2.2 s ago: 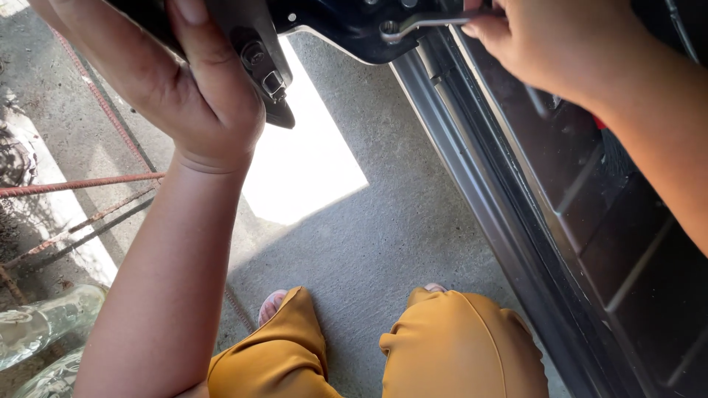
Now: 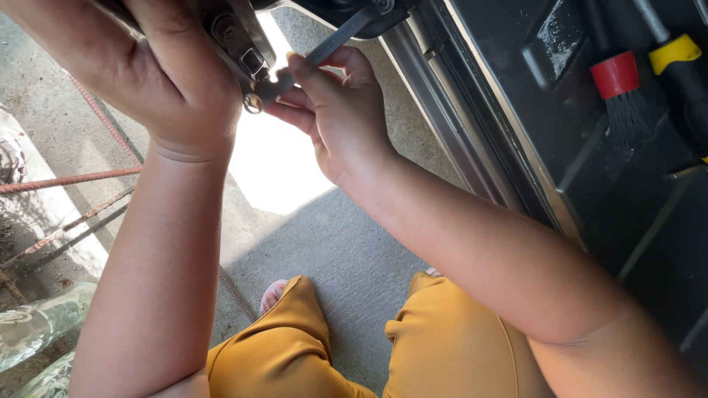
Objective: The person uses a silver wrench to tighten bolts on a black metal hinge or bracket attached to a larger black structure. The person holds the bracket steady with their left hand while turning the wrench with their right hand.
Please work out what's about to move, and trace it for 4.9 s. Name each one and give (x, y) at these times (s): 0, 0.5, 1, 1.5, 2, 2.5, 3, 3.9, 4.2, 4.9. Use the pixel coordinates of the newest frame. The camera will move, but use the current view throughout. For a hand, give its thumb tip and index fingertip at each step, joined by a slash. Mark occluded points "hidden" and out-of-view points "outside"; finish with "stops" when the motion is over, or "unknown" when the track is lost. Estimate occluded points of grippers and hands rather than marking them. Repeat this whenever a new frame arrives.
silver offset ring wrench: (319, 55) (376, 66) (476, 2) (457, 34) (375, 83) (329, 27) outside (469, 6) (472, 5) (397, 72)
right hand: (293, 58)/(314, 62) (366, 26)/(363, 28) (486, 21)/(499, 7) (461, 52)/(480, 38) (366, 121)/(380, 84) (289, 59)/(297, 45) outside/(507, 22) (480, 22)/(513, 6) (484, 21)/(512, 5) (382, 89)/(382, 94)

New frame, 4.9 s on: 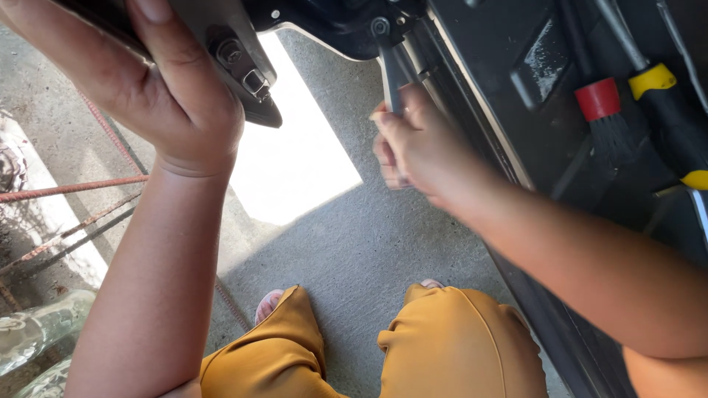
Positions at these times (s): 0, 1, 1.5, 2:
silver offset ring wrench: (394, 97) (321, 70) (406, 47) (474, 28)
right hand: (379, 112)/(380, 117) (308, 68)/(286, 84) unknown

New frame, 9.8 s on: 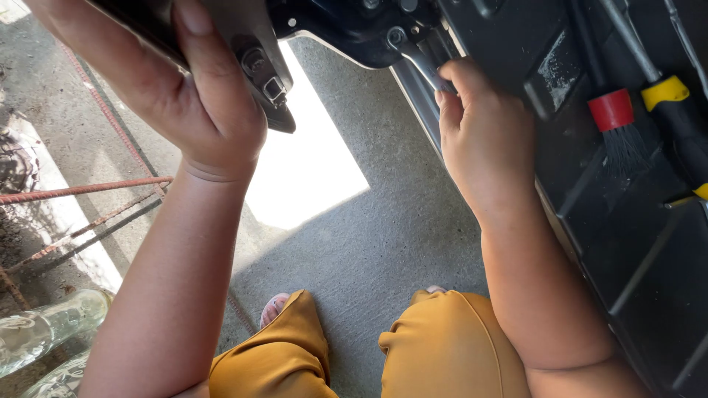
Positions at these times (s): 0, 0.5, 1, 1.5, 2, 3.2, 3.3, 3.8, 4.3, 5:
silver offset ring wrench: (438, 83) (441, 87) (445, 80) (444, 81) (446, 88) (446, 65) (445, 68) (441, 70) (426, 75) (449, 85)
left hand: (159, 23)/outside (147, 38)/outside (138, 60)/(6, 17) (130, 66)/outside (121, 77)/outside (122, 77)/outside (123, 77)/outside (133, 78)/outside (139, 70)/outside (159, 59)/outside
right hand: (444, 93)/(442, 79) (453, 113)/(443, 76) (456, 104)/(443, 53) (460, 105)/(438, 59) (463, 108)/(440, 60) (501, 113)/(453, 54) (498, 117)/(452, 57) (479, 112)/(449, 60) (453, 143)/(437, 73) (472, 109)/(449, 64)

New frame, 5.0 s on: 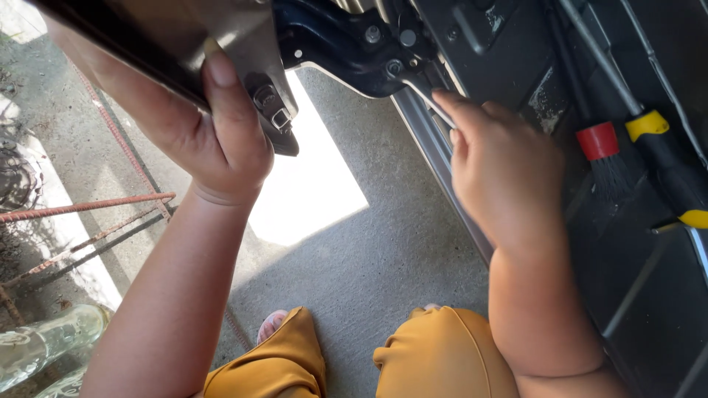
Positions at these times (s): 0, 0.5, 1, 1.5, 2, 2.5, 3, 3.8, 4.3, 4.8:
silver offset ring wrench: (441, 113) (451, 108) (438, 114) (413, 74) (415, 76) (411, 78) (427, 48) (423, 96) (434, 117) (438, 120)
left hand: (170, 91)/outside (177, 81)/(3, 55) (179, 70)/(13, 43) (189, 69)/(27, 40) (196, 67)/(47, 36) (193, 71)/(55, 48) (171, 69)/outside (149, 76)/(43, 41) unknown
right hand: (463, 136)/(441, 93) (461, 128)/(450, 94) (448, 134)/(434, 92) (424, 101)/(405, 49) (428, 96)/(401, 52) (420, 101)/(400, 56) (439, 71)/(417, 43) (453, 137)/(427, 86) (447, 138)/(422, 92) (449, 136)/(427, 97)

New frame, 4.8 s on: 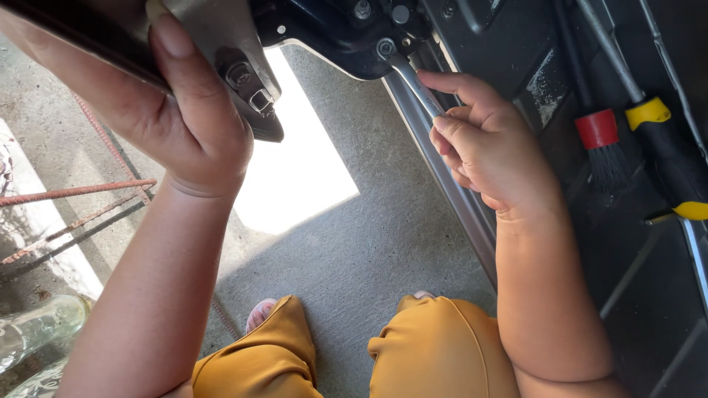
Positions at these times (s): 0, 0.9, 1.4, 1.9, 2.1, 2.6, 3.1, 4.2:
silver offset ring wrench: (428, 103) (575, 44) (500, 61) (458, 55) (477, 67) (450, 125) (562, 217) (388, 226)
left hand: (167, 25)/outside (231, 107)/(214, 81) (249, 107)/(241, 80) (274, 115)/(274, 89) (273, 124)/(274, 98) (374, 187)/(388, 124) (384, 322)/(415, 260) (302, 219)/(268, 268)
right hand: (439, 119)/(416, 77) (563, 64)/(586, 60) (500, 81)/(495, 33) (449, 113)/(473, 47) (479, 105)/(486, 54) (445, 152)/(435, 152) (532, 243)/(493, 221) (432, 254)/(393, 206)

